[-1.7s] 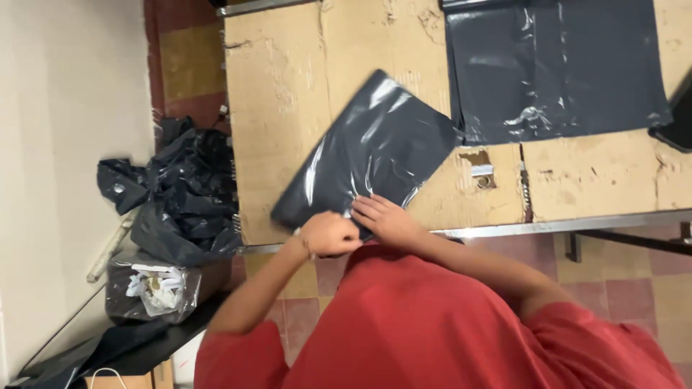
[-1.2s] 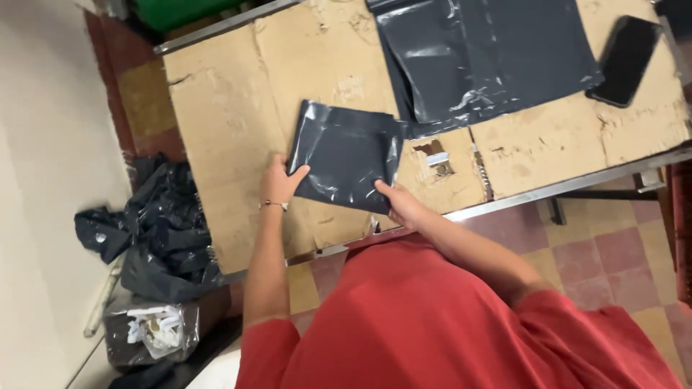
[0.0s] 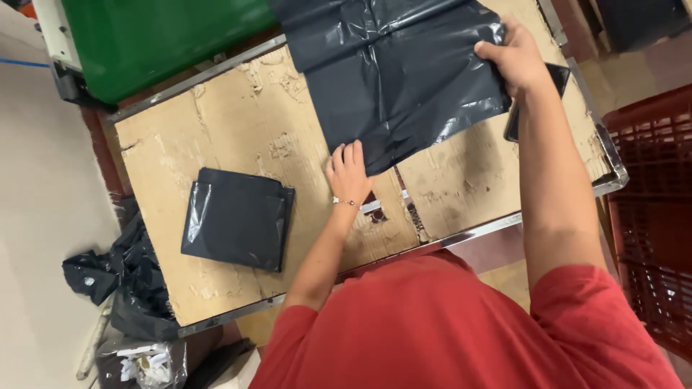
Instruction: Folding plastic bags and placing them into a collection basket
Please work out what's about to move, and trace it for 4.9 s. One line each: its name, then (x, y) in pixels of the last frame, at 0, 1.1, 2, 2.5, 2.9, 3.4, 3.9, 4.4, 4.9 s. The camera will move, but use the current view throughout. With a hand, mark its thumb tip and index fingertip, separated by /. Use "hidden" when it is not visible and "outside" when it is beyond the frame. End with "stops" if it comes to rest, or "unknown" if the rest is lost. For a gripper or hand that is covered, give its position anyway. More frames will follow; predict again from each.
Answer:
black plastic bag: (391, 65) (382, 117) (373, 96) (374, 110) (388, 141) (386, 149) (381, 149) (442, 167) (445, 160)
left hand: (375, 171)/(358, 145) (232, 93)/(236, 66) (401, 109)/(386, 81) (396, 110)/(388, 91) (296, 96)/(340, 98) (312, 146)/(293, 133) (365, 208)/(361, 213) (394, 131)/(405, 155) (407, 145)/(391, 138)
right hand: (476, 47)/(483, 24) (495, 56)/(502, 68) (416, 13)/outside (420, 11)/outside (443, 85)/(447, 73) (486, 163)/(464, 150) (371, 215)/(360, 183) (471, 207)/(467, 206) (478, 189)/(477, 189)

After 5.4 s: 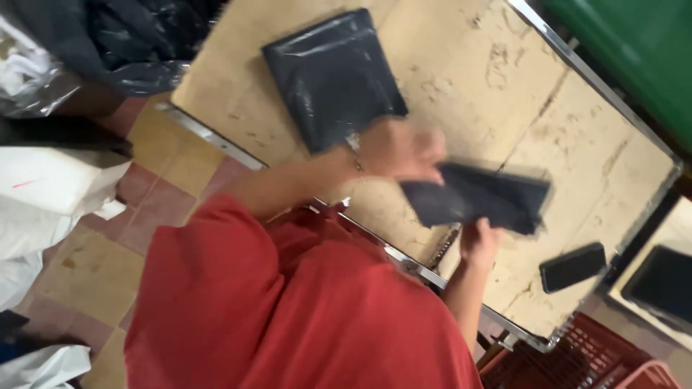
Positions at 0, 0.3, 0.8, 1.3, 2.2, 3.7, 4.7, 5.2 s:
black plastic bag: (478, 198) (424, 182) (399, 96) (320, 75) (436, 187) outside outside outside
left hand: (445, 190)/(432, 156) (318, 42)/(303, 12) (328, 19)/(318, 5) (285, 37)/(275, 31) (402, 157)/(414, 138) outside/(602, 378) (529, 364)/(521, 360) outside
right hand: (472, 203)/(480, 197) (456, 198)/(464, 186) (453, 148)/(455, 137) (378, 125)/(394, 122) (424, 191)/(462, 155) outside (583, 381)/outside (638, 387)/(641, 388)

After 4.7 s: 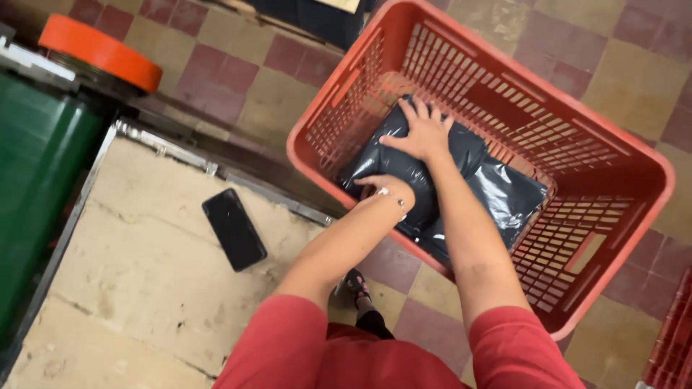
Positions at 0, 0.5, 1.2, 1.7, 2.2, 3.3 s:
black plastic bag: (411, 162) (358, 225) hidden hidden hidden hidden
black plastic bag: hidden hidden hidden outside outside (123, 331)
left hand: (373, 207)/(374, 211) (306, 272)/(309, 261) outside outside outside outside
right hand: (380, 139)/(401, 102) (325, 146)/(328, 137) (80, 289)/(83, 286) (23, 278)/(55, 269) (131, 340)/(146, 351) outside

